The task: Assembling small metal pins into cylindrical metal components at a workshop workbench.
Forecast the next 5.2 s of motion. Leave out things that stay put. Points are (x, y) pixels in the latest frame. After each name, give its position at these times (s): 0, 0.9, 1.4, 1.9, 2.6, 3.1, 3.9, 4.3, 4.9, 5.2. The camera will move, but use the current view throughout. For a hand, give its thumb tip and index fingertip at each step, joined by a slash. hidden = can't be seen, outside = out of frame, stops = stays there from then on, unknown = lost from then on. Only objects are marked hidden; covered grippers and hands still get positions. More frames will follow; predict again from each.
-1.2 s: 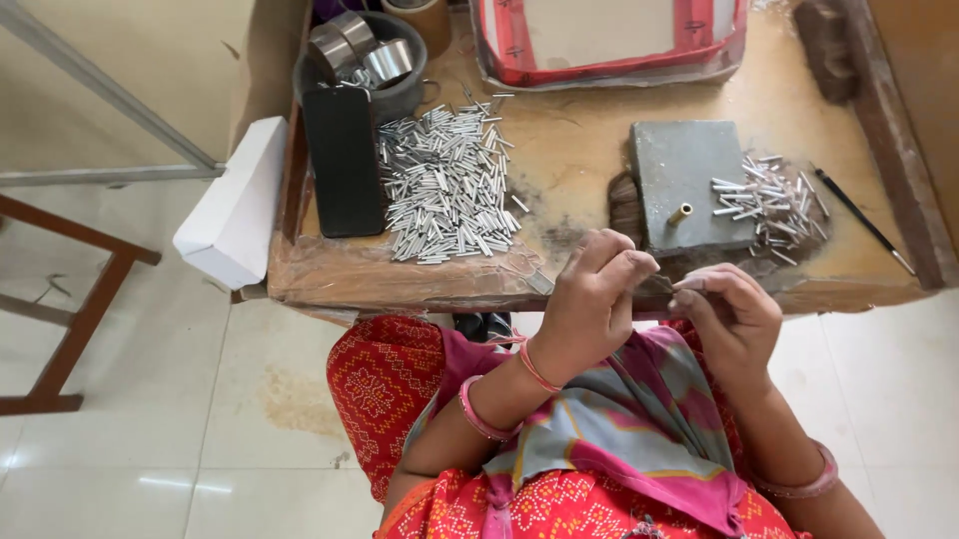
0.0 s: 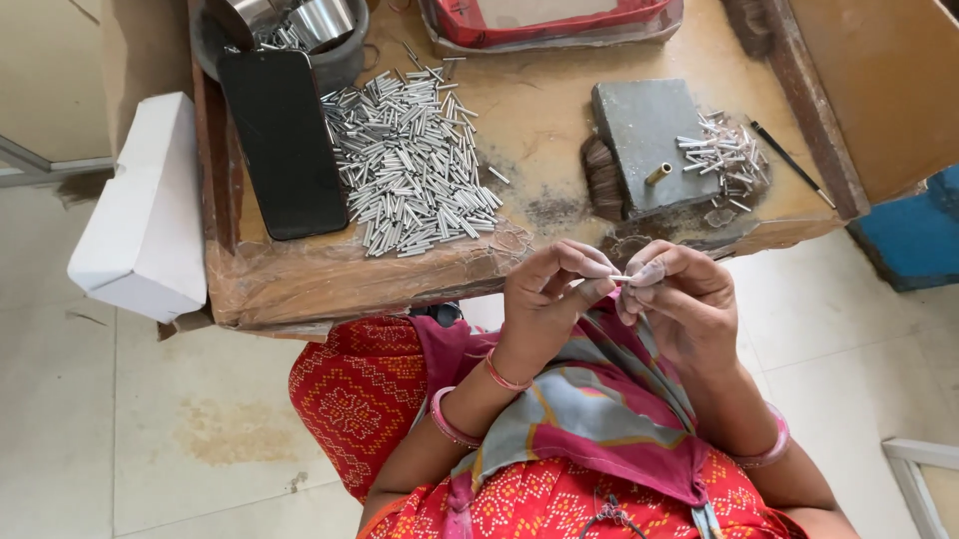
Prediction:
small silver metal pin: (619, 279) (603, 270) (611, 266) (627, 267) (645, 217) hidden hidden hidden hidden hidden
small scrap of sandpaper: (644, 275) (621, 267) (625, 256) (652, 262) (663, 224) (644, 162) hidden hidden hidden hidden
left hand: (607, 288)/(601, 275) (595, 278)/(585, 271) (599, 269)/(593, 262) (619, 270)/(608, 266) (638, 221)/(624, 237) (589, 175)/(585, 157) (599, 136)/(596, 137) (607, 190)/(608, 172) (695, 260)/(708, 240) (672, 239)/(671, 236)
right hand: (649, 288)/(648, 278) (616, 277)/(621, 267) (618, 270)/(623, 251) (639, 268)/(650, 260) (652, 233)/(664, 226) (651, 177)/(659, 155) (636, 191)/(631, 177) (628, 189)/(628, 174) (673, 244)/(663, 240) (660, 282)/(655, 278)

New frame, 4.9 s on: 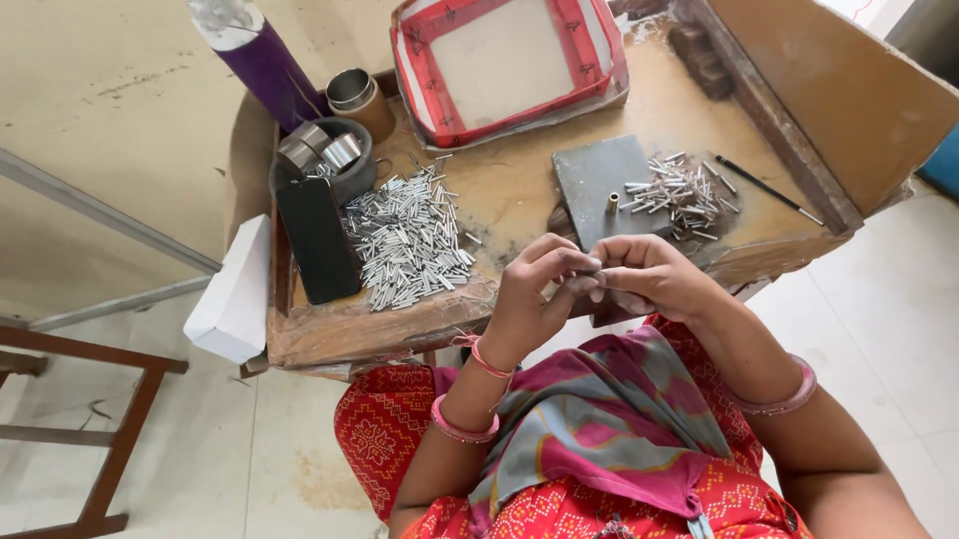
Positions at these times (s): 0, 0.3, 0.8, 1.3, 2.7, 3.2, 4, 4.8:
small silver metal pin: (474, 237) (474, 237) (474, 237) hidden hidden (612, 322) (605, 335) (592, 342)
small scrap of sandpaper: hidden hidden (605, 269) (607, 263) (624, 316) (624, 311) (615, 313) (608, 320)
left hand: (589, 279)/(589, 260) (581, 265)/(576, 263) (550, 257)/(554, 254) (505, 245)/(510, 239) (602, 334)/(613, 320) (600, 321)/(605, 320) (598, 309)/(598, 301) (595, 308)/(602, 299)
right hand: (602, 270)/(596, 268) (597, 304)/(594, 302) (609, 277)/(610, 267) (609, 269)/(611, 260) (633, 333)/(624, 323) (630, 326)/(623, 318) (620, 325)/(616, 314) (614, 335)/(609, 326)

